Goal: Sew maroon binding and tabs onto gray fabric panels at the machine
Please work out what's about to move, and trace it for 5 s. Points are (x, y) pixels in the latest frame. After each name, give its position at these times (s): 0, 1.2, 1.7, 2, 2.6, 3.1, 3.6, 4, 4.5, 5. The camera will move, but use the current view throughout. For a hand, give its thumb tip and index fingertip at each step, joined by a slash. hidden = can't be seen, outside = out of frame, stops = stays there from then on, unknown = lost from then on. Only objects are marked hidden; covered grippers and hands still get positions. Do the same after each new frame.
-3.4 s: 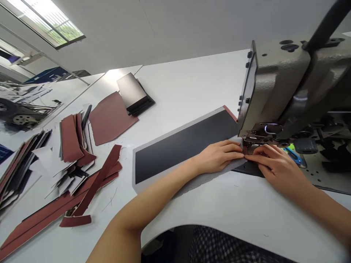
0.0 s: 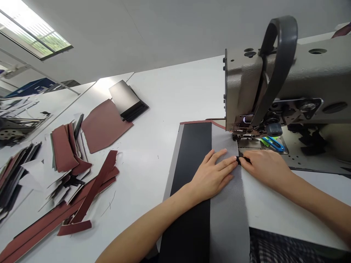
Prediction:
gray fabric panel with black stripe: (204, 197) (201, 177) (202, 178) (203, 173) (205, 166) stops
small black tab: (241, 159) (232, 142) (235, 143) (235, 140) hidden hidden hidden hidden hidden hidden
white printed label: hidden hidden hidden hidden hidden (256, 156) (242, 169) hidden hidden hidden
bright green label stack: (265, 141) (265, 141) (265, 141) (265, 141) (265, 141) (264, 149) (271, 155) (270, 148) (277, 148) (283, 138)
blue thread snips: (274, 144) (274, 144) (274, 144) (274, 144) (274, 144) (274, 144) (274, 144) (274, 144) (294, 137) (299, 132)
left hand: (233, 176)/(237, 164) (229, 157)/(234, 148) (230, 157)/(235, 147) (229, 151)/(233, 144) (229, 142)/(231, 137) (254, 166)/(253, 160) (249, 175)/(246, 175) (263, 159)/(265, 161) (271, 162)/(270, 163) (274, 149)/(275, 153)
right hand: (244, 157)/(251, 165) (270, 134)/(273, 142) (242, 157)/(233, 149) (244, 152)/(237, 144) (275, 134)/(275, 140) (267, 165)/(269, 167) (268, 149)/(272, 155) (273, 142)/(278, 148) (290, 144)/(300, 153) (299, 145)/(305, 151)

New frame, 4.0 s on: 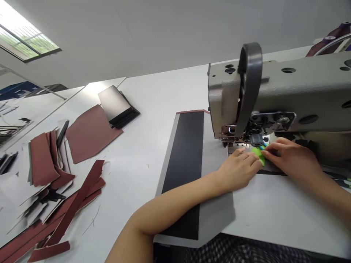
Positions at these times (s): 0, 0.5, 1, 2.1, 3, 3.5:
white printed label: hidden hidden hidden (228, 181) (223, 152) (224, 151)
bright green label stack: (258, 155) (265, 154) (270, 145) (259, 147) stops
blue thread snips: (264, 146) (279, 145) (284, 140) (269, 151) stops
left hand: (253, 165)/(255, 167) (261, 168)/(260, 168) (263, 155)/(264, 158) (233, 187)/(228, 171) (218, 158)/(223, 156) (219, 161)/(225, 157)
right hand: (261, 148)/(267, 154) (276, 150)/(287, 158) (285, 150)/(291, 156) (233, 178)/(243, 185) (237, 161)/(229, 160) (240, 157)/(227, 153)

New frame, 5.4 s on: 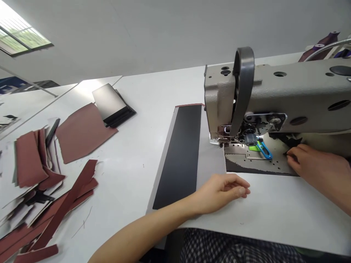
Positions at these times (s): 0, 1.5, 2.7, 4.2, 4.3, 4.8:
gray fabric panel with black stripe: (194, 162) (194, 157) (194, 147) (192, 136) stops
small black tab: (287, 154) (226, 153) (221, 146) hidden hidden hidden
left hand: (250, 192)/(249, 191) (219, 166)/(222, 155) (215, 154)/(220, 150) (208, 162)/(207, 166) (208, 160)/(209, 162) (210, 163)/(219, 161)
right hand: (294, 156)/(296, 163) (234, 152)/(235, 156) (232, 158)/(222, 152) (221, 160)/(221, 164) (221, 157)/(222, 163) (230, 163)/(220, 162)

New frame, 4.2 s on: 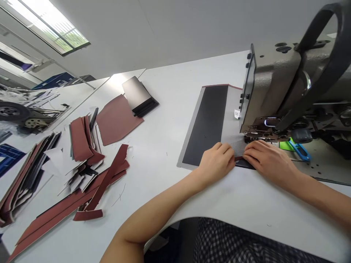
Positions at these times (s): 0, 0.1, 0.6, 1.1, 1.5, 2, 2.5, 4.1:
gray fabric panel with black stripe: (218, 126) (218, 126) (219, 126) (219, 122) (218, 120) (210, 133) (213, 162) (215, 160)
left hand: (231, 155)/(230, 159) (231, 153)/(231, 155) (233, 156)/(242, 156) (234, 149)/(243, 149) (236, 143)/(243, 143) (238, 147)/(244, 144) (202, 133)/(204, 127) (176, 136)/(172, 126)
right hand: (247, 154)/(245, 159) (246, 152)/(247, 158) (257, 159)/(244, 157) (260, 152)/(246, 148) (258, 151)/(248, 145) (261, 150)/(251, 147) (257, 173)/(252, 161) (248, 189)/(236, 179)

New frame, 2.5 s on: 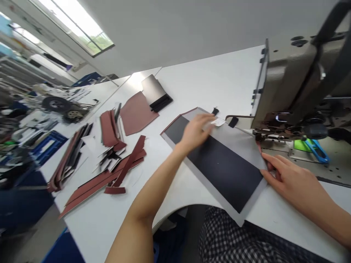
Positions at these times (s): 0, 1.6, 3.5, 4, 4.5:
gray fabric panel with black stripe: (221, 156) (223, 154) hidden (215, 151) (212, 149)
left hand: (212, 128)/(214, 122) (187, 131)/(184, 121) unknown
right hand: (264, 169)/(260, 158) (254, 184)/(243, 173) unknown

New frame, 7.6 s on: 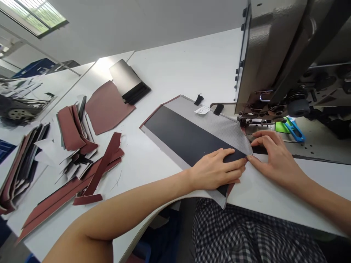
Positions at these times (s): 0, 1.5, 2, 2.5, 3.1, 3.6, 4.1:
gray fabric panel with black stripe: (200, 139) (200, 138) (199, 138) (199, 138) (197, 120) (197, 112) (191, 127)
left hand: (239, 182)/(242, 168) (239, 181)/(240, 169) (239, 181)/(241, 168) (237, 182)/(242, 168) (232, 155)/(237, 148) (233, 141)/(238, 134) (241, 142)/(242, 134)
right hand: (249, 154)/(252, 149) (253, 156)/(251, 159) (253, 158)/(247, 160) (261, 163)/(245, 160) (254, 143)/(240, 138) (253, 138)/(239, 131) (254, 135)/(245, 132)

